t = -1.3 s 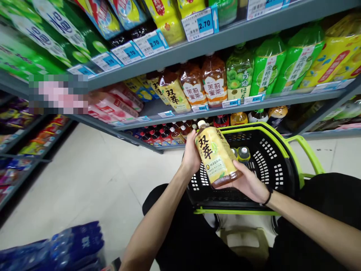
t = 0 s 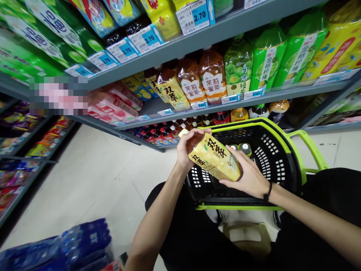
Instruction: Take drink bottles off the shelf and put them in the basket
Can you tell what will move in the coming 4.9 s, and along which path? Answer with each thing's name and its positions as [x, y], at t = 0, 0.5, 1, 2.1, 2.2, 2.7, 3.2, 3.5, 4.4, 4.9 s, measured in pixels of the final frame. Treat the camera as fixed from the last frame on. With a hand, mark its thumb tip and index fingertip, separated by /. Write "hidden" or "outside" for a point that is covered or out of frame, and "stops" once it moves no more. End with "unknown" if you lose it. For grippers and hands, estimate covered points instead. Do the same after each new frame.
yellow-label tea bottle: [213, 157] [216, 159] [217, 161] [231, 155] [230, 152] [231, 144] [225, 142] [228, 148] [239, 176] [242, 175]
left hand: [195, 132]/[203, 134] [194, 130]/[206, 130] [195, 129]/[206, 131] [206, 135]/[212, 128] [205, 131]/[213, 130] [207, 127]/[217, 137] [201, 130]/[203, 123] [214, 141]/[207, 122] [219, 150]/[224, 133] [224, 141]/[227, 133]
right hand: [220, 181]/[225, 145] [228, 169]/[219, 160] [235, 155]/[215, 161] [243, 150]/[218, 165] [244, 148]/[219, 168] [254, 135]/[218, 166] [243, 137]/[226, 147] [239, 140]/[227, 146] [240, 162]/[218, 181] [241, 164]/[218, 190]

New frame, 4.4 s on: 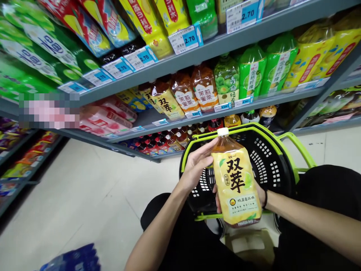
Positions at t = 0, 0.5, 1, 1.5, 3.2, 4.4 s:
yellow-label tea bottle: [235, 181] [239, 178] [237, 175] [231, 172] [227, 191] [213, 176]
left hand: [214, 156]/[218, 139] [218, 148]/[221, 139] [215, 146]/[220, 140] [216, 147]/[215, 141] [216, 165]/[201, 176] [212, 173]/[207, 171]
right hand: [235, 167]/[216, 187] [236, 169]/[216, 197] unknown

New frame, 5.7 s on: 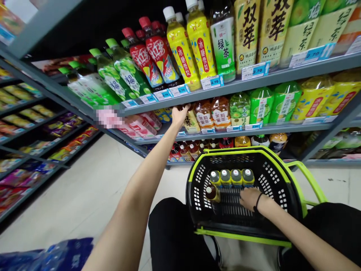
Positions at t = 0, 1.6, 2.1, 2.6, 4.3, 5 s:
yellow-label tea bottle: [190, 120] [174, 121] [233, 197] [233, 186] [241, 191] [241, 190]
left hand: [189, 105]/[184, 105] [145, 99]/[153, 108] [219, 150]/[208, 163] [220, 157]/[224, 153] [240, 194]/[231, 157] [240, 190]/[231, 156]
right hand: [241, 199]/[243, 199] [242, 203]/[243, 202] [230, 171]/[219, 188] [238, 174]/[226, 179] [247, 168]/[225, 180] [247, 169]/[226, 183]

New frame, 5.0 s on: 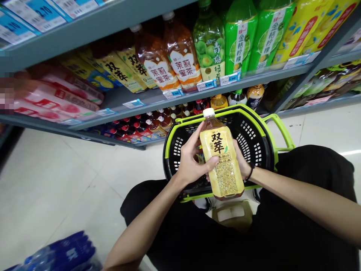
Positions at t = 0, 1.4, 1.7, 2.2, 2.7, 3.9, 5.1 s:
yellow-label tea bottle: [221, 157] [221, 157] [221, 157] [204, 154] [197, 151] [200, 152] [211, 166]
left hand: [219, 160]/[205, 122] [219, 158]/[207, 122] [217, 155]/[207, 123] [197, 128]/[201, 130] unknown
right hand: [225, 133]/[203, 154] [225, 134]/[201, 152] [224, 134]/[203, 148] [212, 152]/[203, 153] [211, 143]/[192, 155] [215, 144]/[197, 151] [206, 176]/[215, 195]

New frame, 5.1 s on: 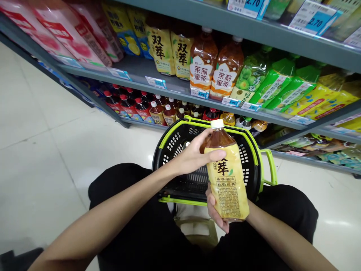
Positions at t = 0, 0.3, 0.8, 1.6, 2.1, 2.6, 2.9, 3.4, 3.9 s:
yellow-label tea bottle: [226, 175] [220, 167] [220, 164] [220, 166] [223, 168] [222, 167] [222, 164] [216, 168] [202, 167]
left hand: [227, 153]/[224, 137] [218, 133]/[217, 132] [223, 140]/[217, 134] [220, 141]/[217, 142] [220, 146]/[214, 144] [216, 140]/[219, 139] [217, 154]/[220, 136] [215, 171]/[214, 156] [199, 170]/[198, 161]
right hand: [216, 183]/[212, 205] [207, 173]/[195, 183] [223, 156]/[205, 161] [220, 159]/[207, 163] [221, 159]/[210, 164] [226, 157]/[218, 165] [229, 151]/[227, 161] [235, 144]/[230, 144] [228, 168]/[229, 164]

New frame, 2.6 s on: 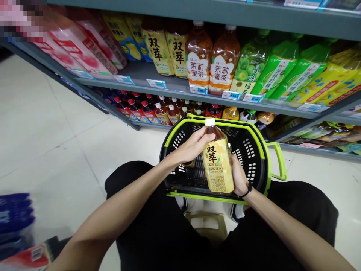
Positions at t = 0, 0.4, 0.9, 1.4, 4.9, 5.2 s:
yellow-label tea bottle: [217, 160] [218, 156] [214, 160] [203, 162] stops
yellow-label tea bottle: [159, 49] [159, 49] [159, 49] [159, 49] [153, 57] [147, 57]
left hand: [215, 134]/[219, 134] [215, 148]/[220, 130] [218, 166]/[218, 151] [205, 166]/[204, 157] [150, 32]/[139, 33] [142, 38]/[135, 42]
right hand: [228, 151]/[220, 160] [231, 145]/[229, 155] [237, 138]/[233, 138] [233, 162]/[234, 158] [222, 170]/[218, 169] [220, 171]/[218, 171]

